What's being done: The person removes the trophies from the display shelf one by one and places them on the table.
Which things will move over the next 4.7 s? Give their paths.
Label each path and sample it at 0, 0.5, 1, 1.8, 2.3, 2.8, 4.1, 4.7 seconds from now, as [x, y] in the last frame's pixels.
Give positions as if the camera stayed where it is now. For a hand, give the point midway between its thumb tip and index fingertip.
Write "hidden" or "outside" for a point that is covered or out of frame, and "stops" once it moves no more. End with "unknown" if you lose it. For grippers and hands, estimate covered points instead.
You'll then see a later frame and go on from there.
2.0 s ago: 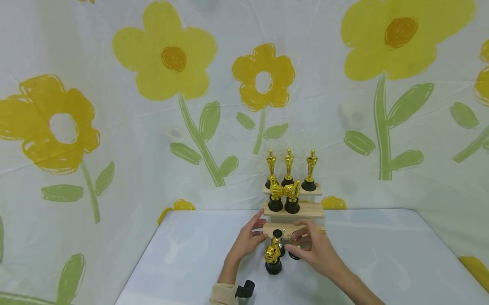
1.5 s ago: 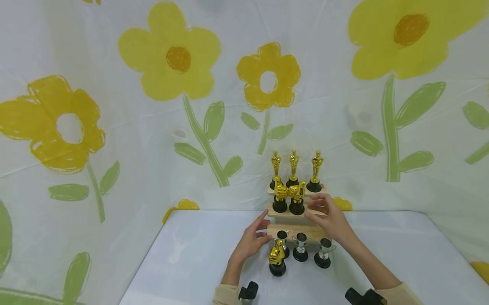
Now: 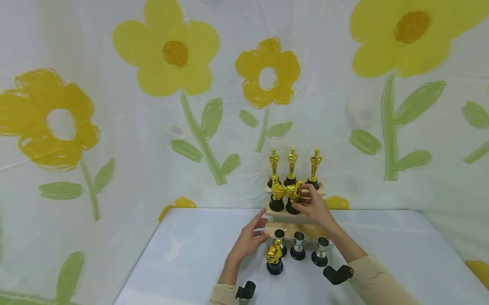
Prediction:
gold thumbs-up trophy: [293, 197] [294, 198] [294, 197] [294, 197] [296, 199] [298, 204] [297, 256] [297, 259]
right hand: [295, 197] [295, 197] [295, 197] [296, 196] [298, 198] [300, 204] [298, 256] [296, 260]

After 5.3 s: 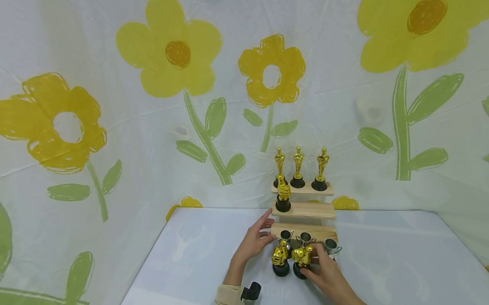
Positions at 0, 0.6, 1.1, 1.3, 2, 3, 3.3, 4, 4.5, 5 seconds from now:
right hand: [302, 262] [303, 265] [307, 259] [309, 249] [289, 197] [282, 193] stops

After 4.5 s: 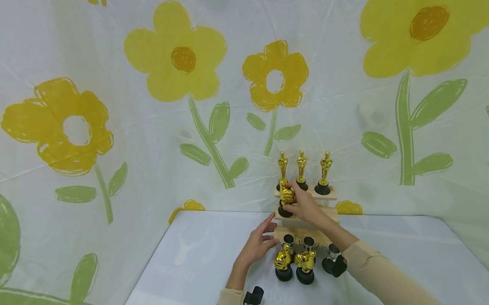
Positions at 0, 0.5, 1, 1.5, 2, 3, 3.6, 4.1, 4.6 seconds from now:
gold thumbs-up trophy: [287, 198] [286, 199] [292, 199] [304, 206] [319, 220] [339, 260] [338, 274] [332, 272] [333, 273]
right hand: [283, 197] [283, 196] [289, 195] [302, 204] [315, 218] [335, 257] [332, 271] [328, 271] [329, 273]

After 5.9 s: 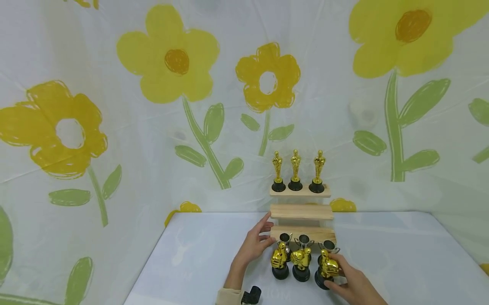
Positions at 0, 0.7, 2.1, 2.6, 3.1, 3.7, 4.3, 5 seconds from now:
right hand: [324, 271] [347, 277] [330, 194] [324, 177] [318, 176] stops

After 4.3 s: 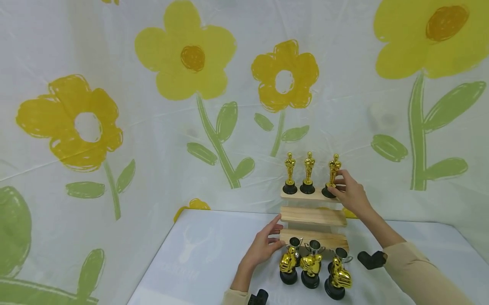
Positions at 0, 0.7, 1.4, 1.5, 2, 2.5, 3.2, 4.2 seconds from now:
gold figure statuette: [332, 175] [334, 176] [335, 177] [334, 177] [330, 185] [324, 202] [307, 239] [291, 286]
right hand: [331, 181] [332, 183] [333, 184] [332, 185] [328, 194] [322, 213] [304, 248] [289, 294]

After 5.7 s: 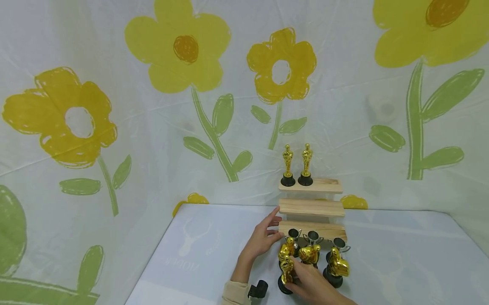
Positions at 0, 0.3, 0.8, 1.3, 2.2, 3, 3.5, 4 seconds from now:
right hand: [284, 278] [284, 280] [284, 281] [290, 284] [308, 251] [316, 177] [312, 168] [304, 170]

